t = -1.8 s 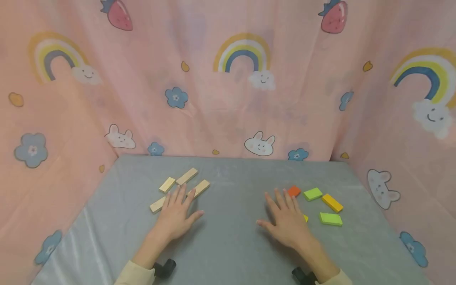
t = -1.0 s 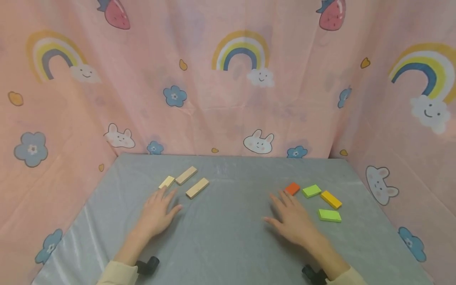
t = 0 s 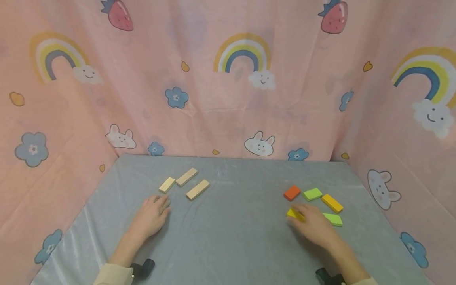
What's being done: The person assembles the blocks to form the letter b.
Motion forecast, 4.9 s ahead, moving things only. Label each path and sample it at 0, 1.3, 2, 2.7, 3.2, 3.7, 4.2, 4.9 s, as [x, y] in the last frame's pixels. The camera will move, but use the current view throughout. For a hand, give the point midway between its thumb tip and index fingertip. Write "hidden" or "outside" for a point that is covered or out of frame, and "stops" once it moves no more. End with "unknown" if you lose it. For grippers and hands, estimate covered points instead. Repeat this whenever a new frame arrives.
plain wooden block: [162, 203] [172, 209] [191, 208] [217, 213] [229, 220] [233, 225] stops
left hand: [175, 201] [182, 208] [200, 209] [226, 212] [239, 220] [242, 226] [242, 227] [235, 215]

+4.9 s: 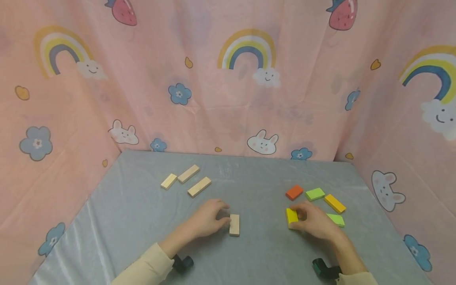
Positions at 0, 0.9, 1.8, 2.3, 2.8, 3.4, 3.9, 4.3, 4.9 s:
short pale wooden block: [169, 181] [169, 181] [170, 179] [171, 181] [172, 182] [184, 183] [198, 185] [211, 186] [228, 192]
left hand: [237, 213] [207, 181] [182, 174] [181, 179] [183, 182] [194, 182] [210, 185] [222, 185] [238, 192]

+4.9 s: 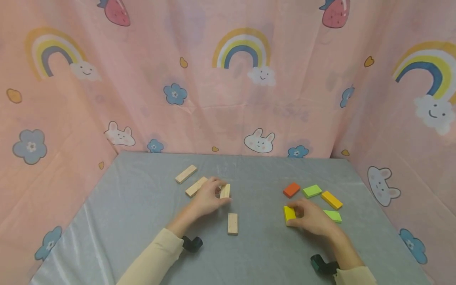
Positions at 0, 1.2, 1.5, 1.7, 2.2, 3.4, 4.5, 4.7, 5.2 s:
short pale wooden block: [225, 192] [232, 204] stops
left hand: [236, 191] [242, 203] [240, 202] [240, 202] [240, 203] [222, 187] [206, 186] [207, 187] [211, 188]
right hand: [292, 213] [290, 214] [286, 210] [276, 210] [255, 212] [238, 218] stops

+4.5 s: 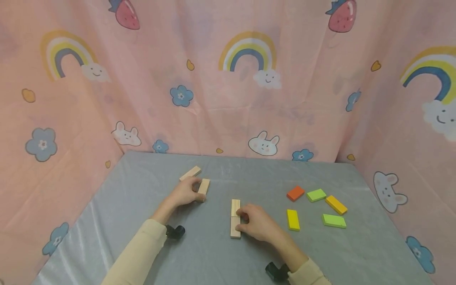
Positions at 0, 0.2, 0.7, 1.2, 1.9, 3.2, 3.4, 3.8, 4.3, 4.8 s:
long wooden block: [203, 188] [203, 190] [205, 189] [208, 189] [221, 187] [235, 188] stops
left hand: [210, 187] [211, 188] [215, 189] [218, 189] [230, 187] [244, 188] [244, 188] [244, 187] [244, 188] [235, 182]

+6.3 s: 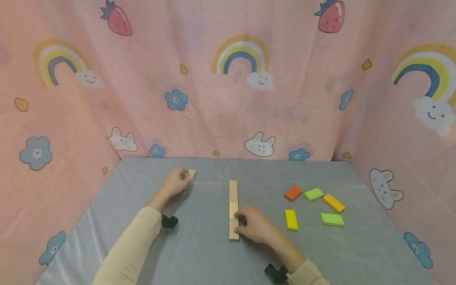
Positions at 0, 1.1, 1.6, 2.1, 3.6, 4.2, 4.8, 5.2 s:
long wooden block: [189, 177] [194, 179] [206, 176] [217, 170] [232, 172] stops
left hand: [197, 174] [203, 178] [214, 176] [225, 170] [240, 170] [239, 170] [240, 177] [240, 185]
right hand: [240, 224] [241, 224] [241, 225] [240, 224] [241, 224] [241, 224] [241, 224] [253, 222]

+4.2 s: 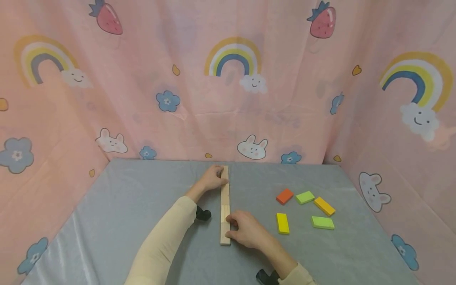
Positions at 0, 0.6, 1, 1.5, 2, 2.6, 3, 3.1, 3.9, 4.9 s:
yellow block: [283, 223] [283, 223] [283, 223] [283, 223] [283, 223] [282, 222] [281, 219] [279, 218] [262, 207] [240, 197]
left hand: [232, 173] [232, 180] [233, 188] [234, 193] [234, 202] [234, 208] stops
right hand: [232, 228] [233, 228] [245, 225] [264, 224] [284, 224] [287, 226] [289, 223] [288, 222] [273, 207] [251, 195]

